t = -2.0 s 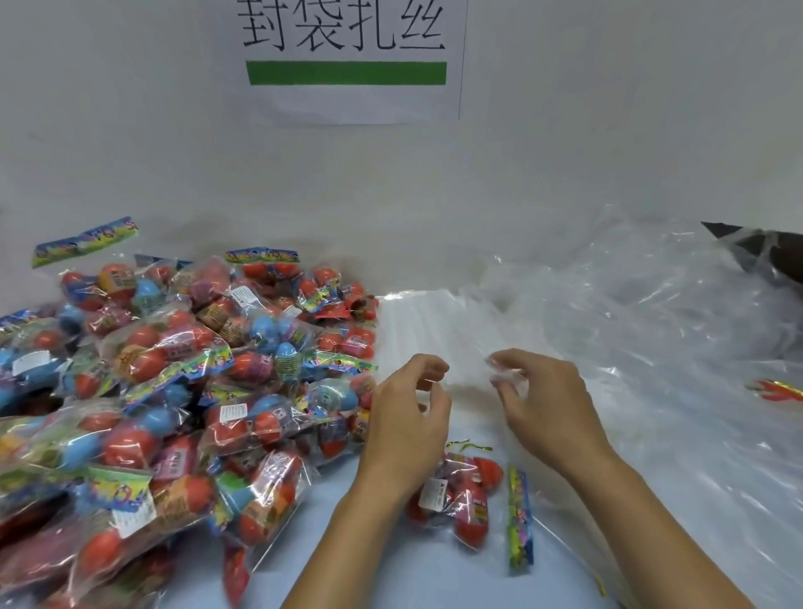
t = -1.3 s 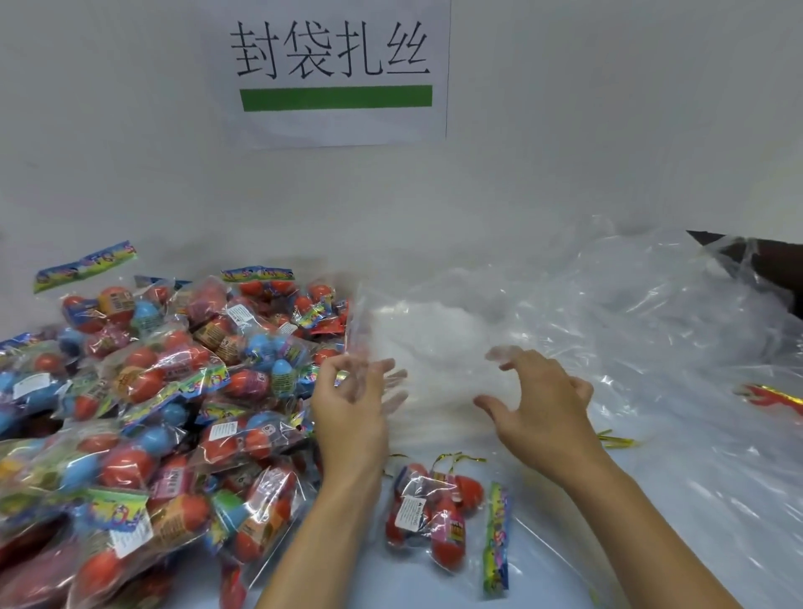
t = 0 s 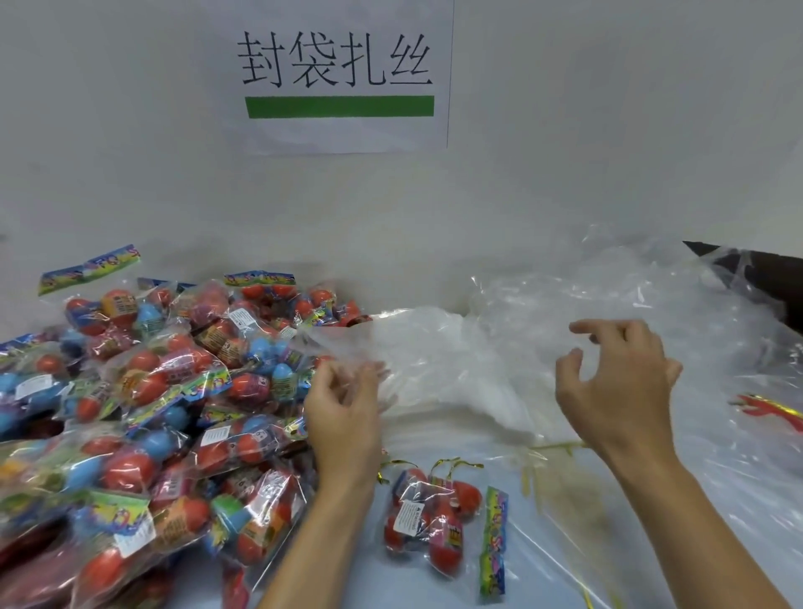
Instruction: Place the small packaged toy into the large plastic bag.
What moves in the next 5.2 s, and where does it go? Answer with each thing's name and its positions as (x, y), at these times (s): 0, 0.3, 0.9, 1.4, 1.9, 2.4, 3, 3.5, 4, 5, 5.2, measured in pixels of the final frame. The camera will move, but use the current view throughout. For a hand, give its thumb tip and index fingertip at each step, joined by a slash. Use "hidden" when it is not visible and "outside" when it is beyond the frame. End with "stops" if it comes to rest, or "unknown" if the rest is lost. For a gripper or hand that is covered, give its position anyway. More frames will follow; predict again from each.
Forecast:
large clear plastic bag: (420, 370) (452, 392) (436, 370) (420, 381) (414, 389) (388, 363) (383, 350) (401, 354) (386, 346) (388, 362) (388, 362)
packet of red toy eggs: (442, 522) (442, 522) (442, 522) (442, 522) (442, 522) (442, 522) (438, 492) (439, 436) (419, 393) (435, 399) (439, 396)
packet of red and blue toy eggs: (313, 437) (313, 437) (313, 437) (313, 437) (313, 437) (313, 437) (313, 437) hidden hidden (349, 455) (339, 398)
left hand: (370, 365)/(358, 387) (422, 374)/(429, 393) (378, 369)/(388, 367) (386, 385)/(382, 367) (331, 404)/(352, 364) (310, 364)/(292, 342) (347, 342)/(308, 343) (393, 333)/(367, 355) (407, 348)/(412, 362) (359, 463)/(362, 413) (365, 399)/(347, 365)
right hand: (569, 352)/(566, 331) (416, 389)/(417, 383) (455, 377)/(452, 329) (455, 363)/(455, 367) (487, 378)/(476, 358) (447, 374)/(458, 371) (422, 486)/(432, 457) (425, 417)/(428, 399) (419, 366)/(411, 350) (425, 377)/(424, 379) (428, 372)/(430, 377)

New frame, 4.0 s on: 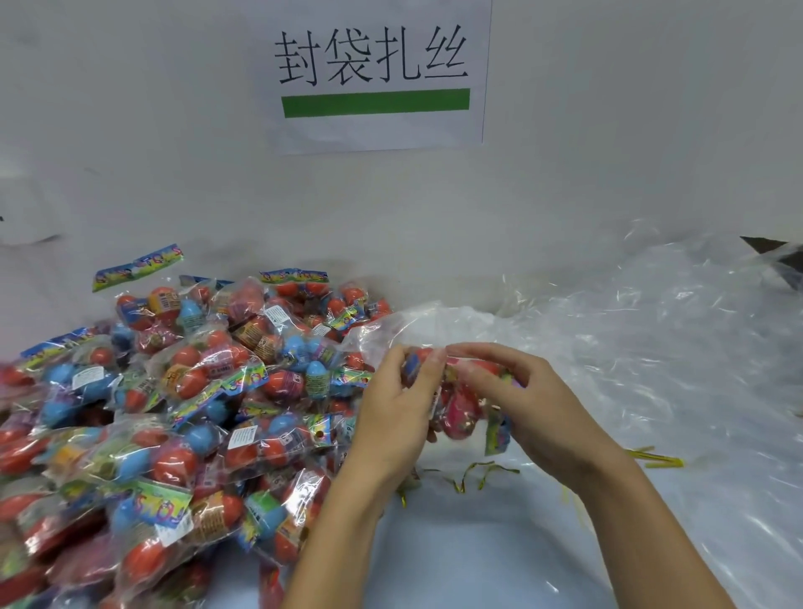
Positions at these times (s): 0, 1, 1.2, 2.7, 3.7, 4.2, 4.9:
large clear plastic bag: (420, 345) (422, 362) (422, 362) (422, 362) (422, 362) (423, 382) (444, 370)
packet of red toy eggs: (458, 396) (472, 402) (476, 398) (457, 368) (447, 347) (486, 322) (569, 311)
packet of red and blue toy eggs: hidden (381, 454) (373, 396) (426, 383) (434, 384) (476, 358) (553, 337)
left hand: (443, 348)/(446, 362) (391, 462)/(394, 412) (398, 399)/(380, 364) (452, 366)/(410, 348) (418, 335)/(423, 325) (382, 309)/(390, 312) (423, 361)/(420, 355)
right hand: (455, 366)/(446, 350) (459, 378)/(459, 380) (463, 373)/(465, 378) (479, 324)/(443, 332) (422, 363)/(452, 292) (475, 326)/(480, 308) (573, 304)/(552, 298)

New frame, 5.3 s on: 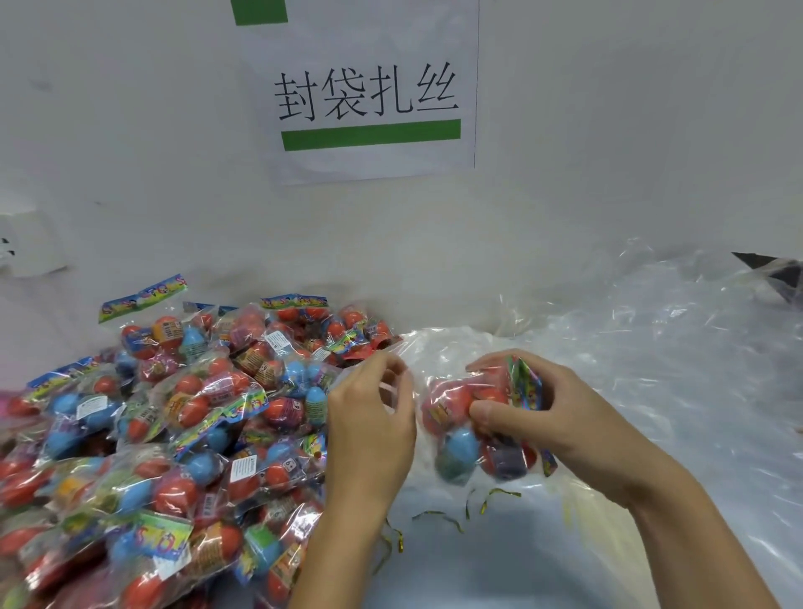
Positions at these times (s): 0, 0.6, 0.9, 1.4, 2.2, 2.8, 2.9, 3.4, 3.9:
large clear plastic bag: (433, 377) (416, 347) (433, 348) (450, 364) (433, 351) (462, 360) (462, 358) (431, 364) (445, 382)
packet of red toy eggs: (479, 399) (498, 369) (500, 374) (478, 365) (450, 364) (500, 347) (500, 349) (429, 368) (458, 365)
packet of red and blue toy eggs: (483, 442) (492, 397) (484, 386) (455, 384) (446, 385) (479, 366) (477, 371) (454, 378) (433, 385)
left hand: (409, 371)/(415, 376) (450, 388)/(458, 390) (451, 392)/(459, 397) (451, 362)/(422, 309) (402, 352)/(377, 342) (456, 397)/(465, 433) (446, 376)/(435, 406) (462, 392)/(485, 374) (427, 376)/(406, 392)
right hand: (465, 413)/(468, 378) (480, 365)/(500, 360) (495, 364)/(496, 367) (460, 367)/(480, 362) (417, 376)/(444, 352) (468, 353)/(500, 339) (466, 353)/(498, 340) (443, 391)/(424, 388) (437, 367)/(456, 361)

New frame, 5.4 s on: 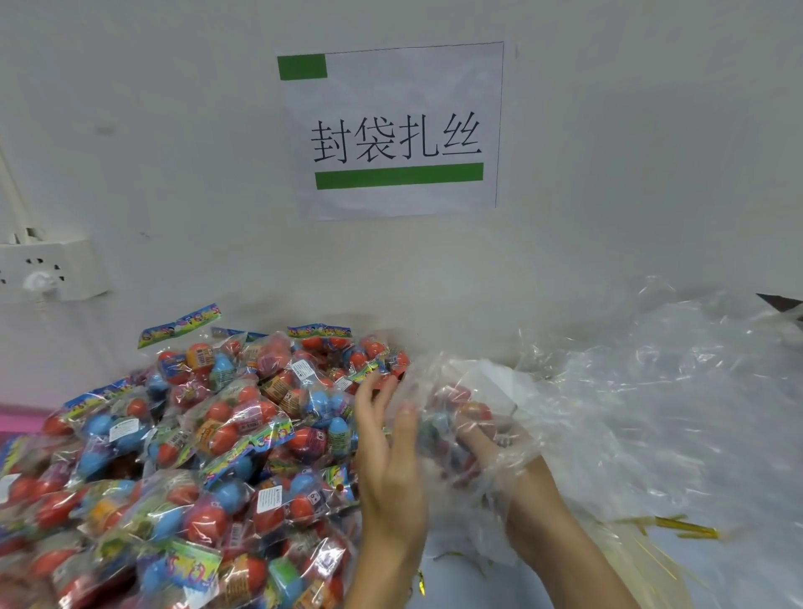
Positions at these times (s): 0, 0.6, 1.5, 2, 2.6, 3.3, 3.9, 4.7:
large clear plastic bag: (464, 427) (461, 425) (455, 436) (444, 442) (430, 414) (477, 412) (474, 432) (481, 422)
packet of red toy eggs: (464, 421) (461, 406) (453, 411) (403, 410) (389, 407) (447, 450) (466, 464) (478, 470)
packet of red and blue toy eggs: (445, 446) (441, 412) (424, 427) (403, 448) (402, 443) (439, 475) (441, 476) (456, 487)
left hand: (408, 392)/(389, 361) (475, 422)/(452, 395) (438, 399)/(400, 381) (379, 397)/(363, 397) (367, 388)/(395, 372) (409, 400)/(403, 383) (407, 393)/(411, 402) (413, 400)/(428, 406)
right hand: (447, 414)/(437, 414) (459, 403)/(438, 385) (424, 410)/(434, 391) (435, 418)/(422, 417) (471, 483)/(458, 402) (488, 416)/(482, 417) (500, 434)/(505, 420) (513, 405)/(529, 399)

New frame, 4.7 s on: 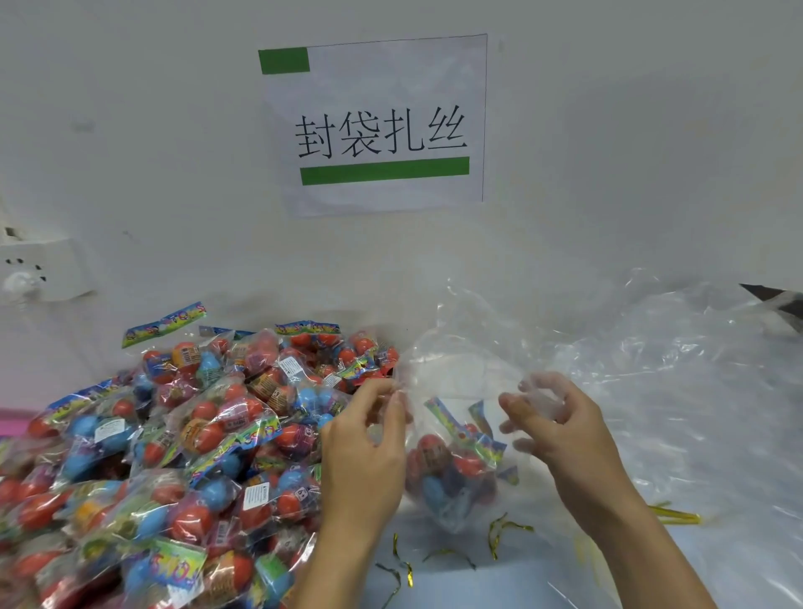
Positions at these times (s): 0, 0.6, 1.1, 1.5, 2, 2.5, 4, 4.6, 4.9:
large clear plastic bag: (467, 414) (470, 428) (481, 449) (476, 466) (469, 472) (461, 490) (446, 507) (454, 509) (450, 503)
packet of red toy eggs: (464, 462) (479, 469) (484, 487) (469, 478) (472, 488) (464, 505) (440, 528) (454, 521) (447, 525)
packet of red and blue toy eggs: (442, 480) (460, 494) (459, 502) (457, 510) (445, 510) (436, 525) (412, 545) stops
left hand: (399, 395)/(413, 400) (403, 427)/(419, 428) (416, 446)/(441, 448) (425, 443)/(446, 444) (415, 435)/(435, 437) (414, 439)/(436, 442) (411, 435)/(438, 435) (418, 430)/(443, 434) (413, 429)/(439, 429)
right hand: (499, 398)/(515, 391) (540, 382)/(524, 371) (537, 393)/(496, 412) (473, 432)/(503, 452) (493, 445)/(505, 479) (488, 458)/(517, 480) (455, 480)/(445, 493) (457, 458)/(457, 474) (486, 474)/(465, 470)

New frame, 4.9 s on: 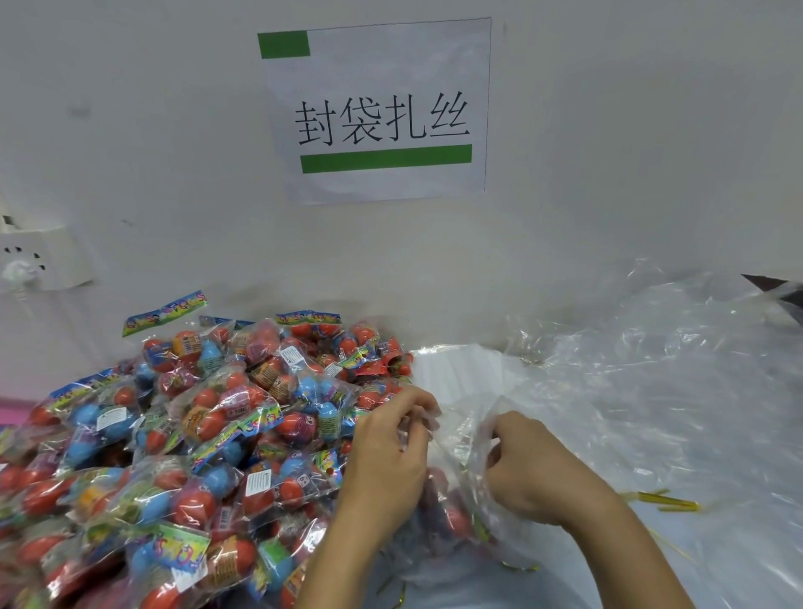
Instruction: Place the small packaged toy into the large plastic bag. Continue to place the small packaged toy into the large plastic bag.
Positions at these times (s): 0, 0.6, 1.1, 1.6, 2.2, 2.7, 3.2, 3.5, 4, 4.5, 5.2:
large clear plastic bag: (452, 490) (442, 477) (463, 460) (460, 422) (446, 427) (477, 428) stops
packet of red toy eggs: (448, 512) (446, 509) (472, 487) (476, 465) (444, 484) (509, 469) stops
packet of red and blue toy eggs: (417, 527) (412, 522) (447, 505) (444, 477) (456, 511) (471, 482) (486, 455) stops
packet of red toy eggs: (375, 403) (375, 403) (375, 403) (375, 403) (375, 403) (375, 403) (375, 403) (357, 410) (392, 418) (405, 425) (411, 425)
packet of colorful toy eggs: hidden hidden hidden hidden hidden (335, 473) (335, 473) (335, 473) (335, 473) (360, 443) (352, 418)
left hand: (414, 417)/(441, 417) (386, 403)/(412, 399) (408, 440)/(425, 386) (387, 377)/(400, 381) (407, 393)/(386, 391) (336, 411)/(342, 421) (339, 434)/(338, 454) (359, 367)/(373, 373) (383, 389)/(397, 401) (346, 435)/(372, 415) (384, 393)/(386, 366)
right hand: (487, 462)/(466, 457) (587, 453)/(564, 469) (484, 432)/(488, 443) (514, 387)/(519, 408) (463, 393)/(439, 397) (431, 432)/(397, 421) (403, 448)/(365, 451) (397, 433)/(372, 432) (399, 401)/(376, 429) (416, 417)/(417, 450) (416, 420)/(419, 450)

